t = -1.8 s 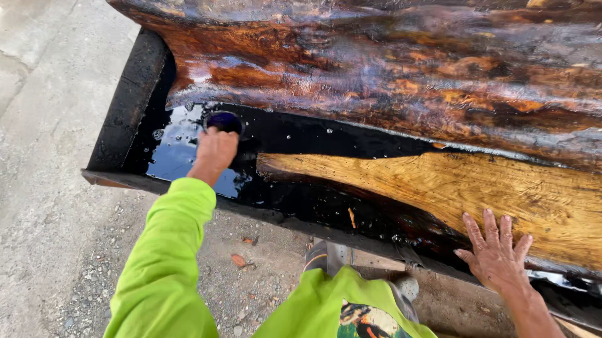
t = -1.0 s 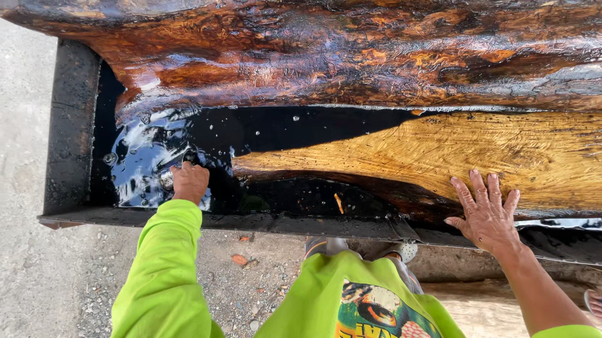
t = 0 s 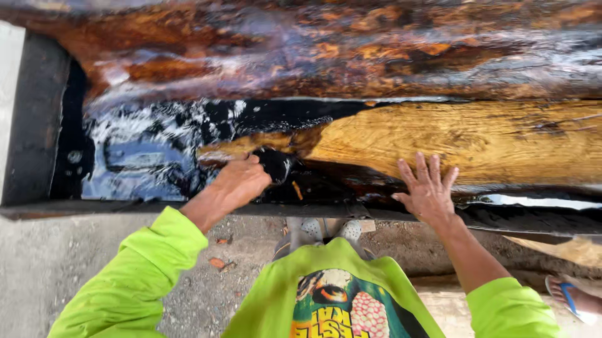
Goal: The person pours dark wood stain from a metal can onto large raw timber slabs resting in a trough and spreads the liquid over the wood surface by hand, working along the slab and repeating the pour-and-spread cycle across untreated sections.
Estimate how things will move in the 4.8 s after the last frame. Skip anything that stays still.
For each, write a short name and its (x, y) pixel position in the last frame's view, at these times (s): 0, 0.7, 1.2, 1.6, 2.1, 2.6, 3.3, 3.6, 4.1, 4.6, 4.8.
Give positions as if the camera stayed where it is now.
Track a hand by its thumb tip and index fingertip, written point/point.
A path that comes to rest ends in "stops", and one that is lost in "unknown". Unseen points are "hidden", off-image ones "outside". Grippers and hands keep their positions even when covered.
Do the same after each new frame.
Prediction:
metal can: (270, 165) (355, 186) (321, 169) (305, 168) (314, 172) (283, 172) (315, 181) (319, 183) (336, 188) (208, 159) (148, 165)
left hand: (257, 185)/(255, 187) (337, 198)/(331, 198) (326, 185)/(321, 186) (315, 181)/(311, 182) (333, 190)/(330, 186) (315, 187)/(313, 180) (339, 216)/(347, 198) (340, 224)/(353, 200) (356, 220)/(357, 210) (208, 174)/(212, 168) (148, 177)/(155, 167)
right hand: (392, 193)/(399, 156) (390, 191)/(392, 159) (352, 175)/(367, 140) (370, 179)/(365, 149) (355, 173)/(352, 144) (336, 165)/(338, 133) (349, 184)/(337, 148) (367, 183)/(350, 151) (379, 192)/(366, 157) (378, 199)/(381, 156) (378, 190)/(382, 151)

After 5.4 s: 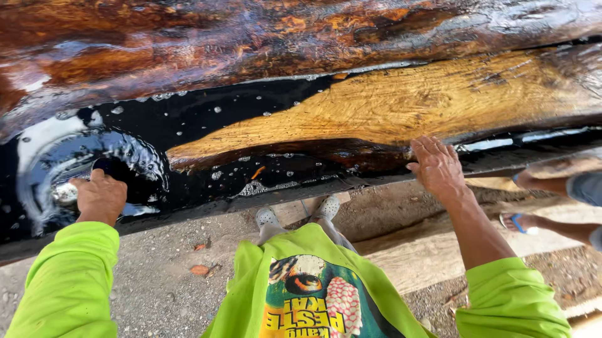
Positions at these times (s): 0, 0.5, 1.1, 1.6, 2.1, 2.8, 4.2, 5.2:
metal can: (89, 183) (97, 178) (139, 184) (223, 166) (205, 161) (213, 164) (207, 170) (153, 178)
left hand: (116, 194)/(116, 186) (124, 175)/(123, 176) (128, 206)/(136, 203) (208, 186)/(206, 187) (196, 181)/(193, 184) (208, 181)/(205, 187) (210, 186)/(206, 190) (183, 185)/(184, 185)
right hand: (406, 161)/(409, 134) (390, 169)/(397, 142) (276, 154)/(273, 117) (261, 142)/(257, 111) (259, 155)/(254, 117) (269, 150)/(256, 119) (262, 156)/(250, 121) (209, 161)/(203, 130)

